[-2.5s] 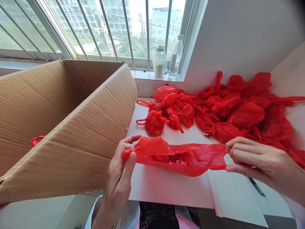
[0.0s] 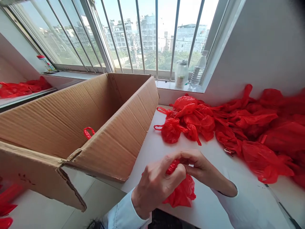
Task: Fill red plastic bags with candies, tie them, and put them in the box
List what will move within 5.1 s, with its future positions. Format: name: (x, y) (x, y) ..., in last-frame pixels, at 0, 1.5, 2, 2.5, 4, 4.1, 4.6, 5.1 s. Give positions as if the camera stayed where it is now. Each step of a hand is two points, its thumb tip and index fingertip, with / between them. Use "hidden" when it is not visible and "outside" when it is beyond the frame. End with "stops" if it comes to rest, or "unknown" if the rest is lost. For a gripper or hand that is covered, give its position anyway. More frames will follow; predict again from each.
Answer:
red plastic bag of candies: (180, 188) (87, 116) (87, 121) (87, 128) hidden hidden hidden hidden
red plastic bag of candies: (171, 130) (171, 130) (171, 130) (171, 130) (181, 167) (180, 167) (189, 160) (189, 161)
right hand: (176, 167)/(167, 162) (82, 115)/(84, 119) unknown

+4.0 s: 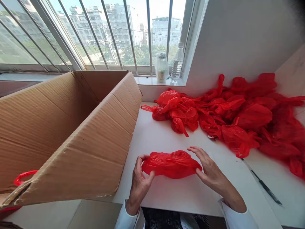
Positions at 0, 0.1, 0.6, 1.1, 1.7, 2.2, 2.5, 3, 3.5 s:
red plastic bag of candies: (173, 164) (171, 165) (179, 156) (179, 157) (170, 171) (170, 164) (176, 155) (173, 152) (170, 153)
red and gold candy packet: (213, 137) (213, 137) (213, 137) (213, 137) (213, 137) (213, 135) (213, 135) (214, 133) (192, 161)
left hand: (152, 168)/(150, 158) (161, 173)/(165, 159) (172, 156)/(168, 144) (149, 145)/(152, 148) (168, 190)/(175, 193) (148, 188)/(140, 213) (156, 173)/(153, 187) (151, 176)/(162, 169) (151, 174)/(158, 160)
right hand: (197, 166)/(187, 150) (190, 167)/(177, 153) (188, 151)/(187, 150) (213, 150)/(213, 144) (191, 163)/(186, 172) (195, 166)/(189, 144) (210, 134)/(204, 131) (211, 138)/(209, 136) (202, 163)/(192, 155)

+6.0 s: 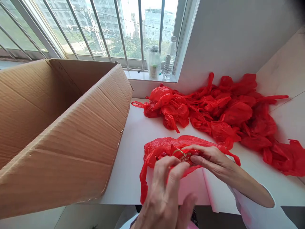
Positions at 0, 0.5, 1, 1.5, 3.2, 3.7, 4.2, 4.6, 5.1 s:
red plastic bag of candies: (172, 149) (172, 149) (172, 149) (172, 149) (172, 147) (173, 147) (174, 143) (175, 145) (180, 157)
red and gold candy packet: (185, 156) (184, 171) (182, 172) (179, 172) (180, 145) (182, 147) (170, 151) (165, 148) hidden
right hand: (190, 157)/(180, 159) (196, 163)/(194, 172) (194, 190)/(184, 174) (195, 193)/(183, 174) (181, 136)/(180, 144) (184, 138)/(177, 141) (182, 155)/(177, 150) (202, 135)/(200, 137) (202, 124)/(200, 121)

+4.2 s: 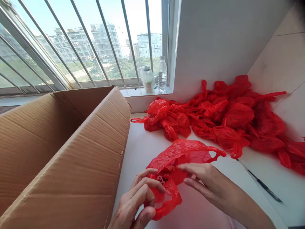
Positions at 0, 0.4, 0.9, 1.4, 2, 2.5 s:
red plastic bag of candies: (176, 164) (177, 167) (181, 185) (175, 194) (163, 195) (167, 208)
red and gold candy packet: (175, 170) (169, 167) hidden hidden hidden hidden
left hand: (154, 209)/(154, 214) (134, 225)/(142, 190) (173, 189)/(150, 144) (171, 166)/(181, 176) (170, 187)/(167, 183) (153, 188)/(161, 185)
right hand: (188, 174)/(183, 169) (207, 149)/(205, 151) (200, 144)/(197, 140) (174, 173)/(164, 159) (177, 219)/(174, 226) (158, 185)/(148, 184)

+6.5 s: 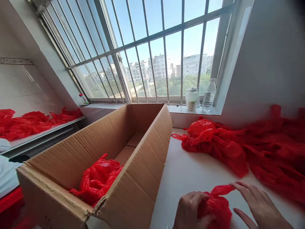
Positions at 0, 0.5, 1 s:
red plastic bag of candies: (215, 209) (211, 204) (217, 207)
left hand: (215, 222)/(212, 200) (197, 187)/(196, 195) (204, 201)/(211, 188)
right hand: (235, 207)/(228, 190) (239, 199)/(241, 210) (234, 211)/(223, 193)

